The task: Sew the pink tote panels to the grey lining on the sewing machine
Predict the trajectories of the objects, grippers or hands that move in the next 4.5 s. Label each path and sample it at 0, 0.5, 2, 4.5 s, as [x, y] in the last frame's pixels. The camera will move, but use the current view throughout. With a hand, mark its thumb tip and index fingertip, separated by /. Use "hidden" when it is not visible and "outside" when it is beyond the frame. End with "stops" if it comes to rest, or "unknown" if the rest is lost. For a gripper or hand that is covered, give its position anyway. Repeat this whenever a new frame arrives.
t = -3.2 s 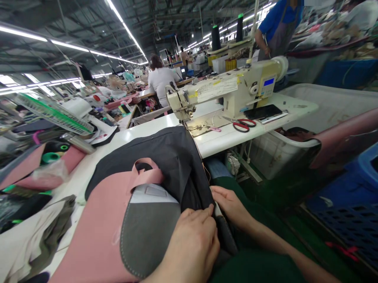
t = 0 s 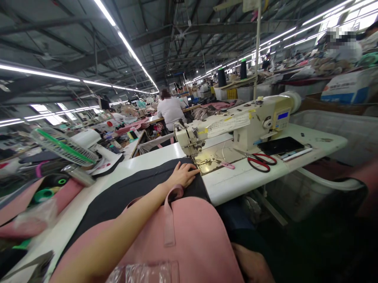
pink tote panel with dark grey lining: [157, 219] [169, 215] [173, 215] [155, 232]
left hand: [193, 178]/[200, 172] [199, 171]/[198, 172] [200, 173]/[200, 177] [195, 184]/[205, 176]
right hand: [224, 273]/[218, 262] [236, 277]/[224, 265] [244, 279]/[228, 269] unknown

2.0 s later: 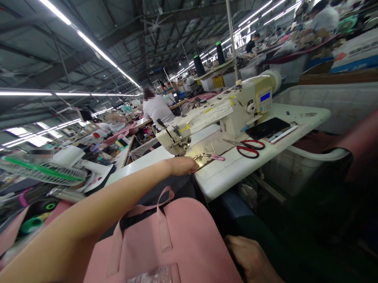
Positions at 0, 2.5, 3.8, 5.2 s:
pink tote panel with dark grey lining: [162, 224] [150, 242] [148, 237] [146, 227]
left hand: [190, 172]/[190, 176] [186, 185]/[195, 174] [183, 176]/[191, 167] [181, 174]/[190, 167]

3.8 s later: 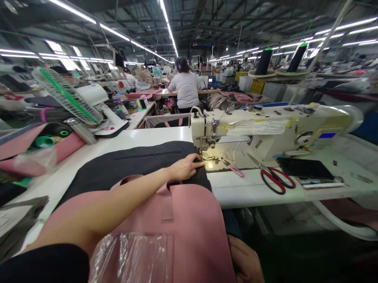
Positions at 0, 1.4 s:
pink tote panel with dark grey lining: [145, 212] [147, 202]
right hand: [224, 271]/[212, 250] [229, 251]/[215, 237]

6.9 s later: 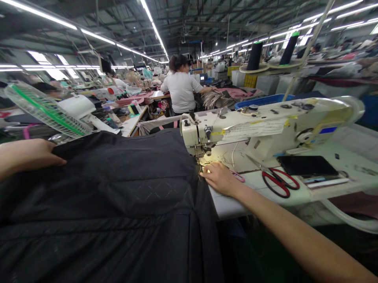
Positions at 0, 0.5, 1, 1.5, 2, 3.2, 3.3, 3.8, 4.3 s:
pink tote panel with dark grey lining: [127, 204] [144, 201] [144, 192] [143, 197] [140, 192] [143, 198] [139, 199] [136, 204] [130, 204]
left hand: [76, 154]/[54, 159] [149, 175]/[150, 160] [199, 186]/[201, 172] [195, 188]/[199, 178] [182, 160]/[179, 163] [199, 182]/[203, 178] [199, 178]/[203, 175] [199, 186]/[200, 184] [198, 184]/[202, 174]
right hand: [204, 178]/[202, 178] [202, 184]/[199, 177] [206, 195]/[204, 197] [208, 206]/[204, 210] [206, 209]/[202, 212] [206, 206]/[198, 197] [207, 202]/[198, 193] [204, 212]/[196, 203] [205, 215]/[195, 201]

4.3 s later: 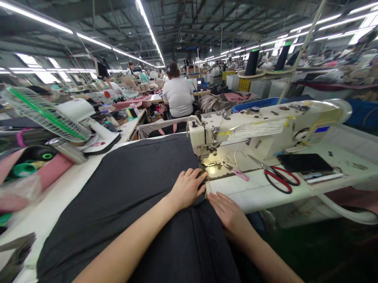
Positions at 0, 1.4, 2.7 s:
pink tote panel with dark grey lining: [139, 204] [151, 209] [153, 218]
left hand: [205, 183]/[207, 173] [205, 198]/[208, 195] [221, 214]/[221, 210]
right hand: [214, 213]/[203, 200] [227, 231]/[214, 221] [228, 216]/[215, 209]

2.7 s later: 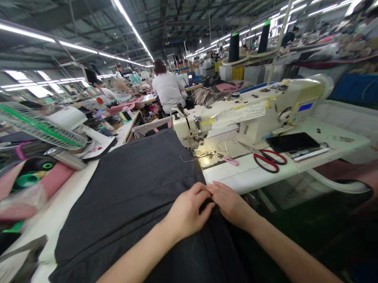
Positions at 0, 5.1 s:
pink tote panel with dark grey lining: [145, 208] [153, 195]
right hand: [217, 200]/[204, 195] [197, 174]/[194, 175]

